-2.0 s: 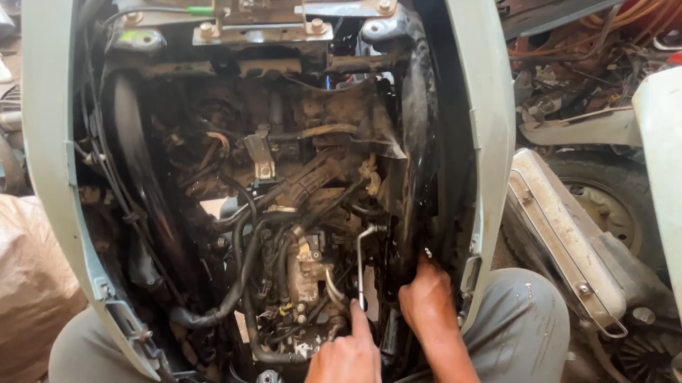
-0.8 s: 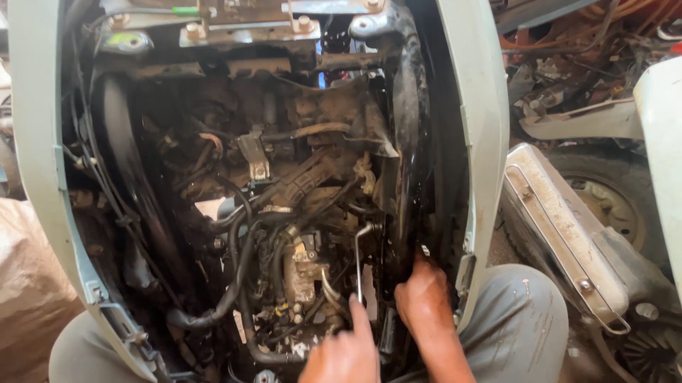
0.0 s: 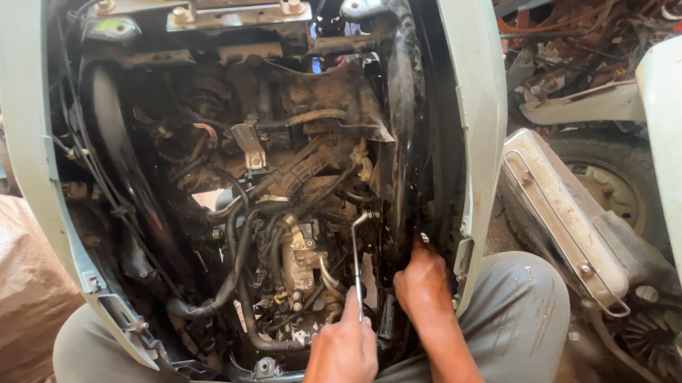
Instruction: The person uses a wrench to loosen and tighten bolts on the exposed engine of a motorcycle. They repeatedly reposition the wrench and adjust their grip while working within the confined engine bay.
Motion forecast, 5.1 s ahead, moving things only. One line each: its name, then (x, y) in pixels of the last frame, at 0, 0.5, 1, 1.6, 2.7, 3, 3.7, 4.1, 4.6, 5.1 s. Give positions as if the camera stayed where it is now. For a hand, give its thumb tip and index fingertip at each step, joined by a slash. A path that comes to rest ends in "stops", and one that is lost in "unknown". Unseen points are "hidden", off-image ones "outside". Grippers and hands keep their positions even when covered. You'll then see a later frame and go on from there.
silver offset ring wrench: (357, 266) (335, 258) (354, 218) (368, 218) hidden hidden (352, 264) (355, 262) (354, 272) (350, 221)
left hand: (365, 325)/(351, 289) (327, 276)/(327, 293) (331, 212)/(310, 226) (357, 245)/(341, 260) (332, 230)/(318, 242) (358, 181)/(340, 197) (350, 330)/(348, 289) (350, 330)/(353, 290) (354, 326)/(345, 296) (332, 246)/(321, 255)

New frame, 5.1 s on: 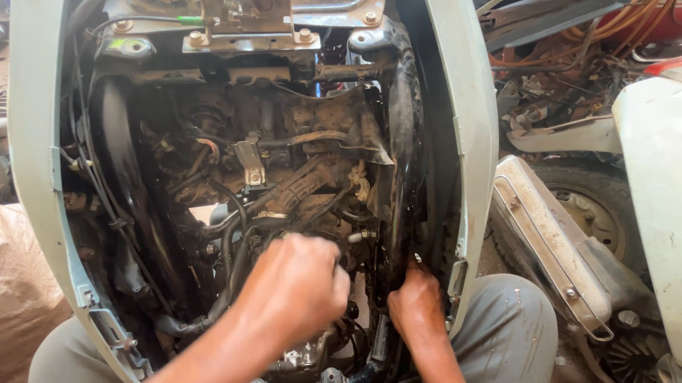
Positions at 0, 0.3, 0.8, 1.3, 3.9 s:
silver offset ring wrench: (352, 239) (350, 253) (348, 270) (346, 283) (340, 284)
left hand: (334, 264)/(322, 273) (357, 214)/(339, 221) (354, 249)/(349, 251) (352, 356)/(335, 308) (340, 325)/(335, 309)

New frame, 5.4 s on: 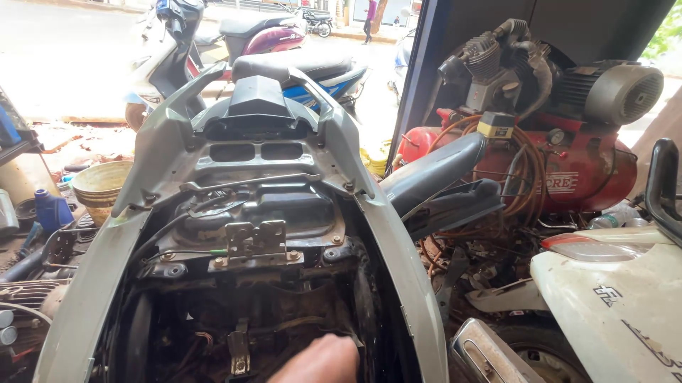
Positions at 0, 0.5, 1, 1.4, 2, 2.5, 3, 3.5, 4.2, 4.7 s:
left hand: (340, 371)/(345, 371) (330, 376)/(331, 374) outside outside unknown

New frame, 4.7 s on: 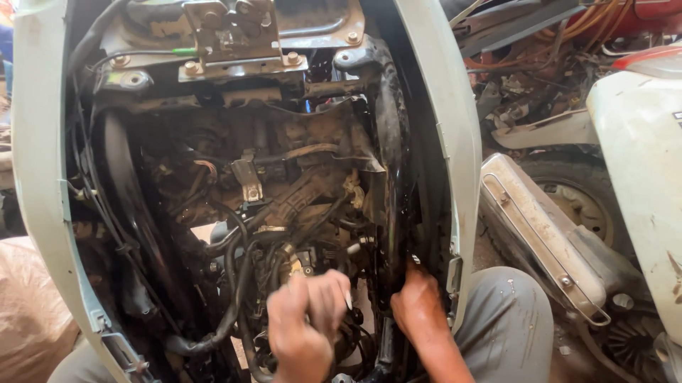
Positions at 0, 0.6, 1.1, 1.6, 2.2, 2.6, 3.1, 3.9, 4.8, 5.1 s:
silver offset ring wrench: (346, 289) (347, 219) (361, 292) (347, 280) (347, 221) (361, 261) (341, 290) (345, 225) (342, 208) (334, 194)
left hand: (292, 280)/(311, 327) (296, 147)/(303, 192) (378, 374)/(372, 376) (323, 314)/(333, 346) (290, 156)/(296, 200) (353, 313)/(355, 341) (341, 325)/(343, 352) (290, 157)/(293, 199) (292, 128)/(291, 157) (286, 120)/(294, 117)

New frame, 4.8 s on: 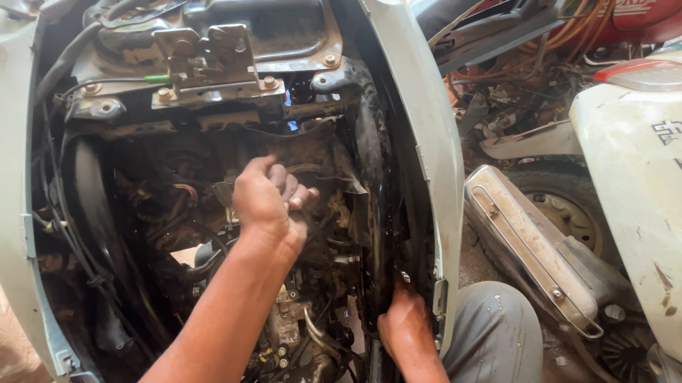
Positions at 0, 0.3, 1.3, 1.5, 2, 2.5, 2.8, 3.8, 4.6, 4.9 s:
silver offset ring wrench: (317, 234) (311, 218) (333, 301) (338, 320) (322, 299) (306, 268) (314, 248) (335, 301) (328, 248) (351, 294)
left hand: (265, 156)/(263, 186) (261, 146)/(268, 143) unknown

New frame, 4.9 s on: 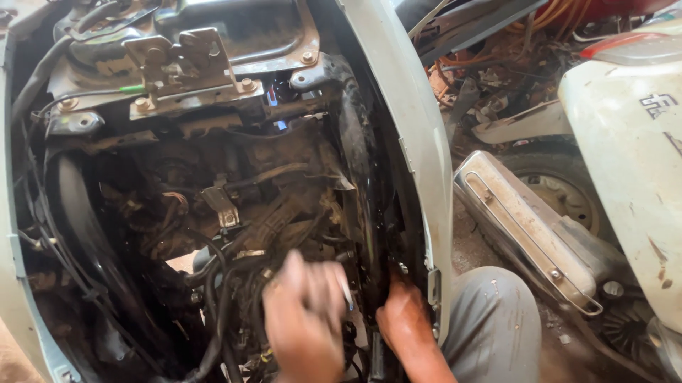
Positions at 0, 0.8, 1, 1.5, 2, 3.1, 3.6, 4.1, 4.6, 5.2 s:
silver offset ring wrench: (345, 287) (316, 285) (311, 283) (303, 258) hidden (312, 282) (303, 250) (298, 238) (318, 235) (337, 312)
left hand: (301, 267)/(313, 304) (248, 276)/(264, 326) (238, 255)/(251, 301) (229, 212)/(239, 252) (267, 171)/(270, 210) (249, 259)/(266, 310) (238, 185)/(242, 226) (234, 176)/(232, 213) (264, 157)/(267, 192) (339, 367)/outside
right hand: (393, 300)/(390, 265) (394, 302)/(393, 269) (394, 303)/(394, 265) (393, 302)/(394, 263) (394, 304)/(391, 264) (392, 304)/(393, 264) (353, 301)/(393, 275) stops

